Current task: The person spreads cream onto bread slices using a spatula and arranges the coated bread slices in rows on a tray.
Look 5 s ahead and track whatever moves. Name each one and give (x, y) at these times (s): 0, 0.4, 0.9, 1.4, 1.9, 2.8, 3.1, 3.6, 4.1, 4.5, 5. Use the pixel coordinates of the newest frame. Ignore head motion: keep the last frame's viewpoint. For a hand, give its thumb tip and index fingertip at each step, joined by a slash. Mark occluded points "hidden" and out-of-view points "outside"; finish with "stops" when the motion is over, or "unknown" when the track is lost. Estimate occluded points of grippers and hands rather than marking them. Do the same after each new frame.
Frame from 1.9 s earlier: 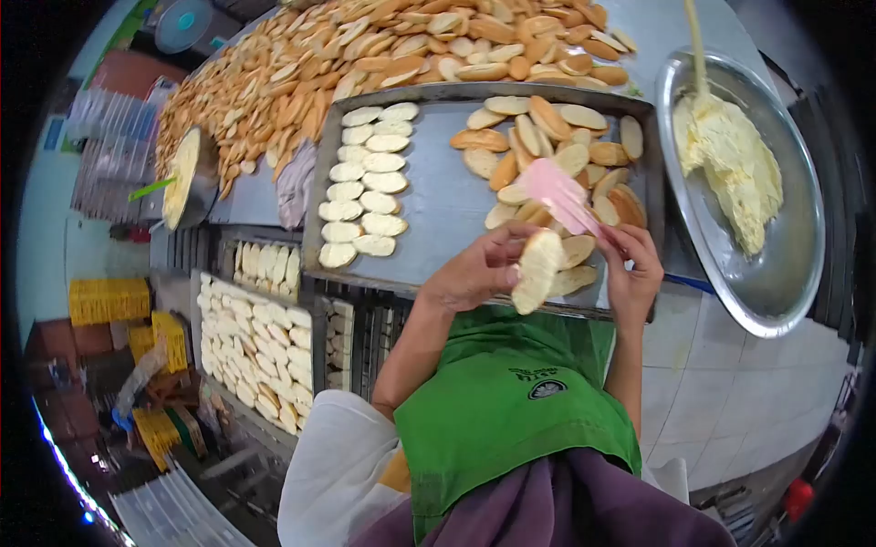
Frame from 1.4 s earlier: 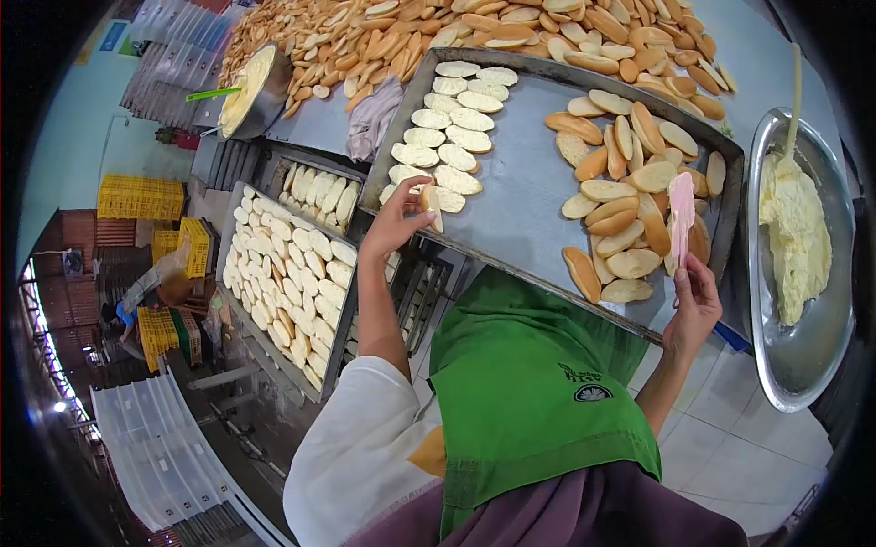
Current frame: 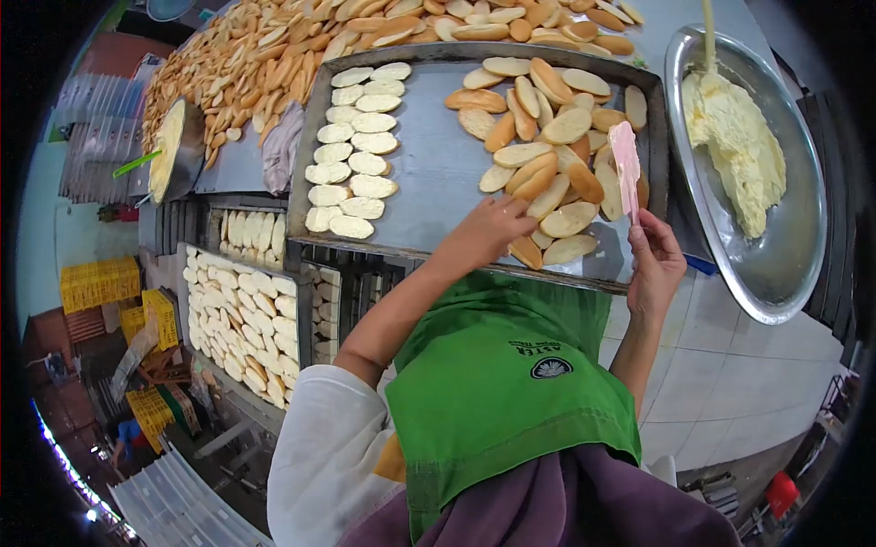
pink spatula: (626, 164) (599, 178) (519, 200) (530, 226) (544, 210) (568, 166) (548, 215) (565, 202) (558, 191) (571, 167) (539, 192)
oval bread slice: (524, 249) (516, 221) (505, 214) (464, 165) (486, 169) (521, 210) (491, 171) (544, 186) (507, 182) (514, 183) (505, 178)
left hand: (508, 243)/(527, 228) (498, 237)/(504, 196) (481, 204)/(505, 176) (461, 190)/(459, 140) (475, 176)/(464, 137) (504, 219)/(513, 168) (492, 188)/(472, 139) (531, 220)/(551, 170) (489, 180)/(492, 148) (505, 204)/(490, 146) (487, 190)/(476, 144)
right hand: (632, 228)/(640, 212) (626, 237)/(621, 222) (569, 240)/(565, 224) (599, 246)/(592, 233) (596, 246)/(597, 229) (625, 214)/(623, 198) (604, 255)/(592, 246) (598, 225)/(590, 214) (618, 241)/(615, 220) (620, 232)/(622, 208) (604, 245)/(601, 222)

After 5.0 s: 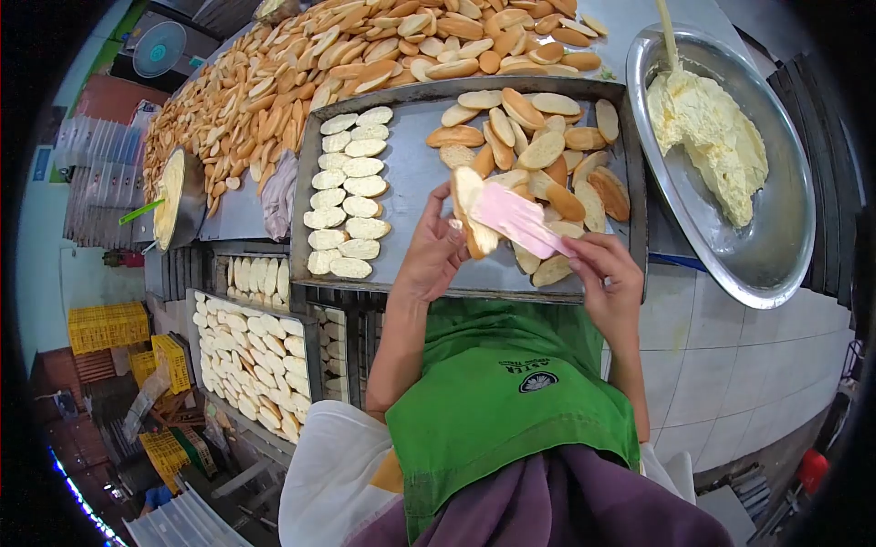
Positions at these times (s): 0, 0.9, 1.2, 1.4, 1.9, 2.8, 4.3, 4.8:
pink spatula: (513, 219) (576, 192) (572, 195) (565, 198) (484, 230) (532, 194) (700, 160) (625, 184)
oval bread slice: (474, 212) (404, 267) (398, 273) stops
oval bread slice: hidden (499, 204) (499, 204) (499, 204) (499, 204) (499, 204) (503, 189) (537, 170)
left hand: (464, 223)/(453, 181) (397, 253)/(414, 250) (382, 258)/(403, 259) (386, 262)/(405, 247) (486, 269)/(502, 196) (351, 170)/(309, 146) (490, 189)/(481, 186) (501, 165)/(523, 150)
right hand: (581, 260)/(574, 238) (617, 240)/(616, 222) (613, 243)/(612, 225) (607, 244)/(607, 226) (541, 255)/(529, 250) (567, 243)/(552, 242) (721, 177)/(721, 189) (667, 235)/(662, 222)

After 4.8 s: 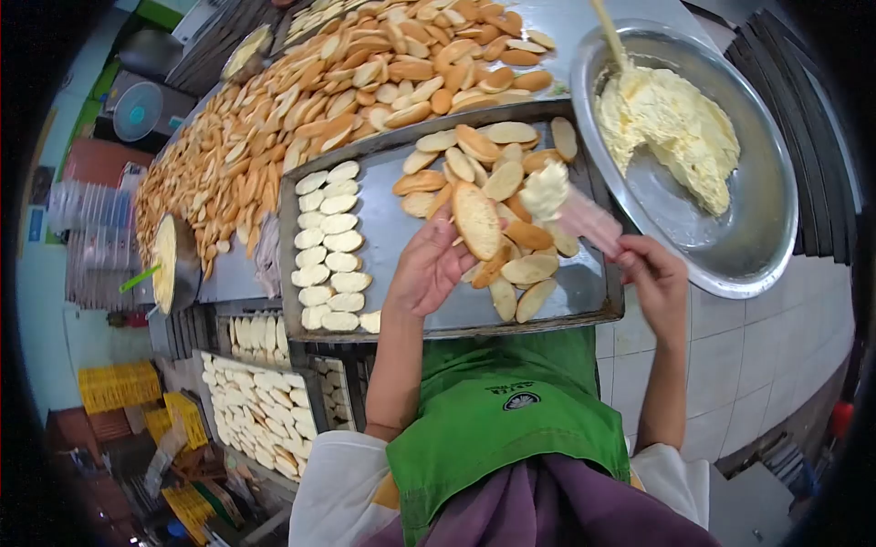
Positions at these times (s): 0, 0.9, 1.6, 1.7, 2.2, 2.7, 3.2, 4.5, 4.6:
pink spatula: (575, 209) (511, 251) (541, 210) (537, 208) (544, 201) (551, 201) (682, 195) (564, 267) (523, 279)
oval bread slice: (476, 220) (453, 232) (360, 267) (357, 278) (400, 291) (393, 294) (385, 296) stops
oval bread slice: hidden hidden (482, 267) (482, 267) (482, 267) (482, 267) (496, 243) (521, 287) (516, 307)
left hand: (447, 218)/(471, 195) (437, 247)/(430, 202) (369, 283)/(341, 242) (368, 291)/(342, 258) (411, 297)/(395, 268) (410, 290)/(396, 268) (488, 259)/(494, 236) (502, 290)/(500, 235) (492, 301)/(498, 247)
right hand: (626, 252)/(619, 240) (562, 277)/(560, 262) (571, 258)/(573, 242) (568, 255)/(571, 239) (573, 253)/(577, 237) (583, 254)/(585, 239) (714, 210)/(711, 207) (608, 312)/(609, 297) (573, 321)/(576, 306)

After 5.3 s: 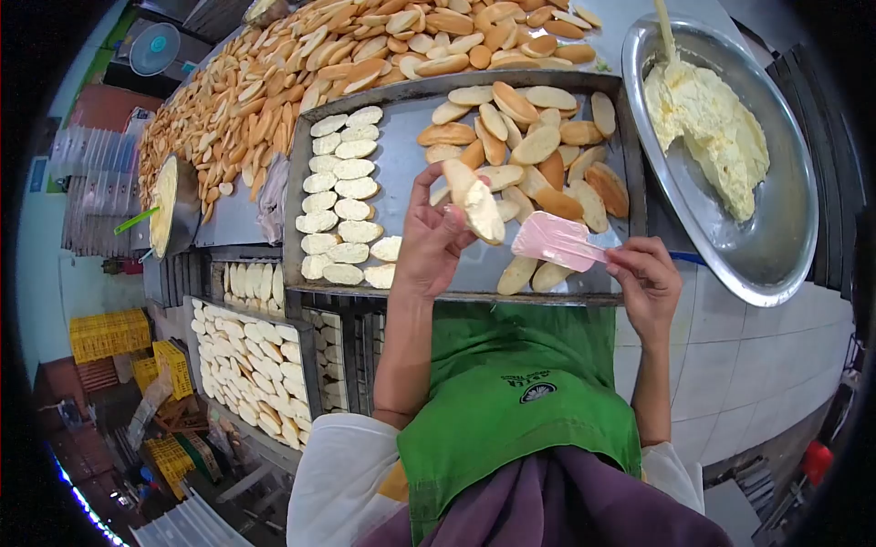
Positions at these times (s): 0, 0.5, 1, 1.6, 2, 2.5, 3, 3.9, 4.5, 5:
pink spatula: (554, 241) (550, 224) (591, 203) (598, 212) (609, 209) (687, 181) (723, 161) (547, 222) (553, 213) (540, 208)
oval bread slice: (474, 201) (518, 287) (438, 236) (395, 227) stops
oval bread slice: (460, 199) (460, 199) (460, 199) (460, 199) (458, 197) (445, 191) (511, 221) (500, 215) (526, 266) (489, 216)
left hand: (454, 210)/(446, 167) (502, 289)/(514, 231) (420, 229)/(434, 216) (394, 213)/(403, 212) (451, 201)/(449, 178) (443, 181)/(446, 172) (479, 223)/(492, 188) (490, 229)/(475, 170) (508, 262)/(514, 211) (499, 244)/(471, 185)
right hand: (610, 267)/(613, 251) (605, 264)/(607, 252) (623, 255)/(629, 239) (627, 263)/(634, 248) (651, 263)/(657, 244) (719, 189)/(723, 196) (748, 185)/(739, 186) (608, 266)/(608, 245) (610, 248)/(608, 232) (583, 270)/(575, 257)

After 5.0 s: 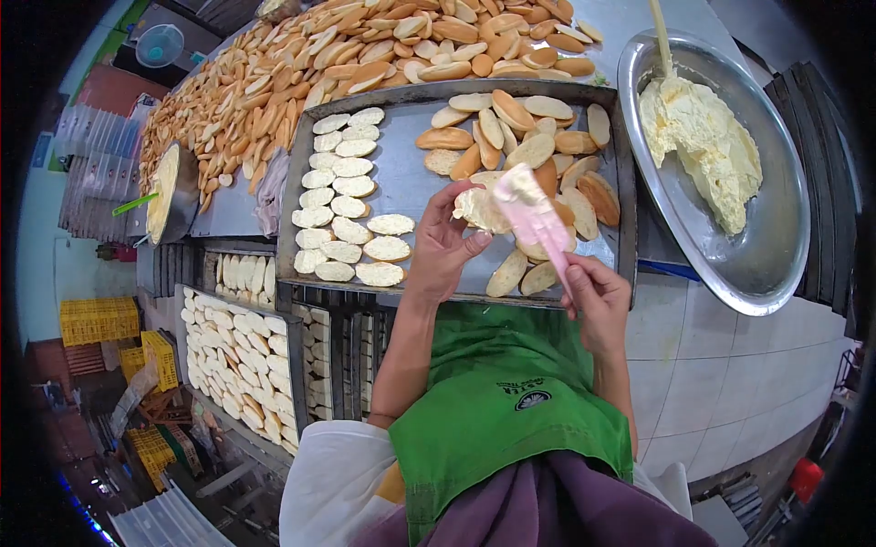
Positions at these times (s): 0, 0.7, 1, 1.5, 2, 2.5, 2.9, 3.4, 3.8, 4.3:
pink spatula: (531, 209) (532, 195) (525, 208) (554, 200) (574, 200) (707, 187) (674, 178) (714, 166) (551, 232) (552, 250)
oval bread slice: (480, 209) (496, 230) (494, 230) (369, 197) (382, 203) stops
oval bread slice: (486, 215) (486, 215) (486, 215) (486, 215) (486, 215) (484, 224) (442, 222) (501, 218) (530, 217) (479, 193)
left hand: (489, 240)/(465, 183) (499, 246)/(483, 202) (482, 238)/(475, 201) (369, 202)/(351, 182) (372, 209)/(359, 192) (487, 234)/(481, 213) (447, 215)/(456, 201) (498, 221)/(503, 191) (517, 219)/(525, 184) (463, 206)/(454, 159)
right hand: (571, 271)/(563, 258) (581, 254)/(581, 239) (572, 261)/(568, 250) (592, 253)/(589, 243) (606, 257)/(603, 248) (734, 210)/(739, 212) (698, 188)/(700, 195) (736, 201)/(728, 201) (599, 276)/(601, 260) (608, 277)/(607, 261)

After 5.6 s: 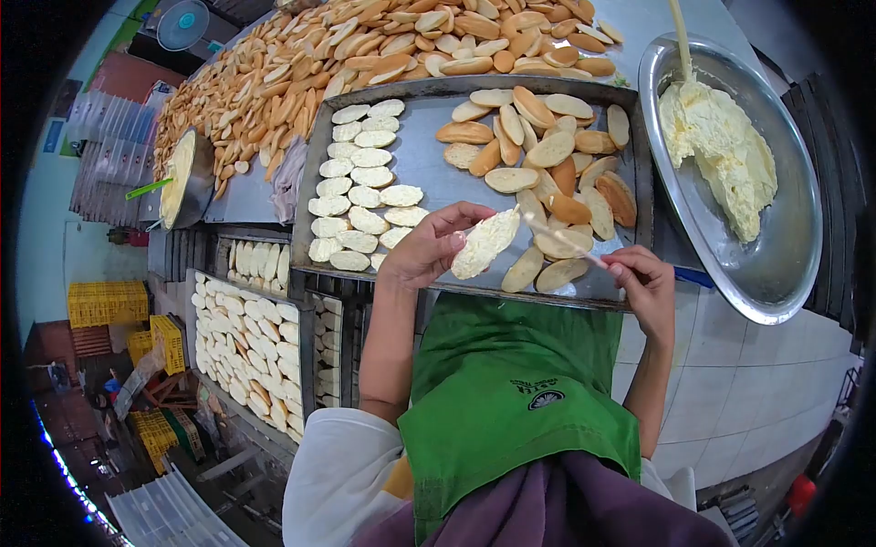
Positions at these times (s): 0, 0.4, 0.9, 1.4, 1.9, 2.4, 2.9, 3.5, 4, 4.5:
pink spatula: (554, 234) (589, 219) (599, 221) (712, 189) (735, 167) (643, 177) (656, 184) (675, 185) (734, 177) (726, 241)
oval bread slice: (486, 243) (417, 163) (410, 177) stops
oval bread slice: (568, 209) (568, 209) (568, 209) (568, 209) (579, 171) (589, 180) (604, 188) (599, 175) (603, 156) (623, 134)
left hand: (463, 240)/(492, 213) (406, 158)/(415, 150) (402, 168)/(408, 164) (555, 199)/(557, 181) (597, 189)/(591, 157) (588, 171)/(593, 175) (611, 185)/(612, 189) (601, 178)/(604, 180) (611, 157)/(623, 156) (633, 127)/(651, 132)
right hand: (612, 267)/(604, 259) (629, 262)/(624, 254) (637, 267)/(632, 260) (750, 240)/(743, 237) (756, 236)/(753, 227) (654, 247)/(661, 234) (665, 250)/(673, 240) (665, 256)/(667, 242) (732, 265)/(743, 233) (757, 241)/(753, 245)

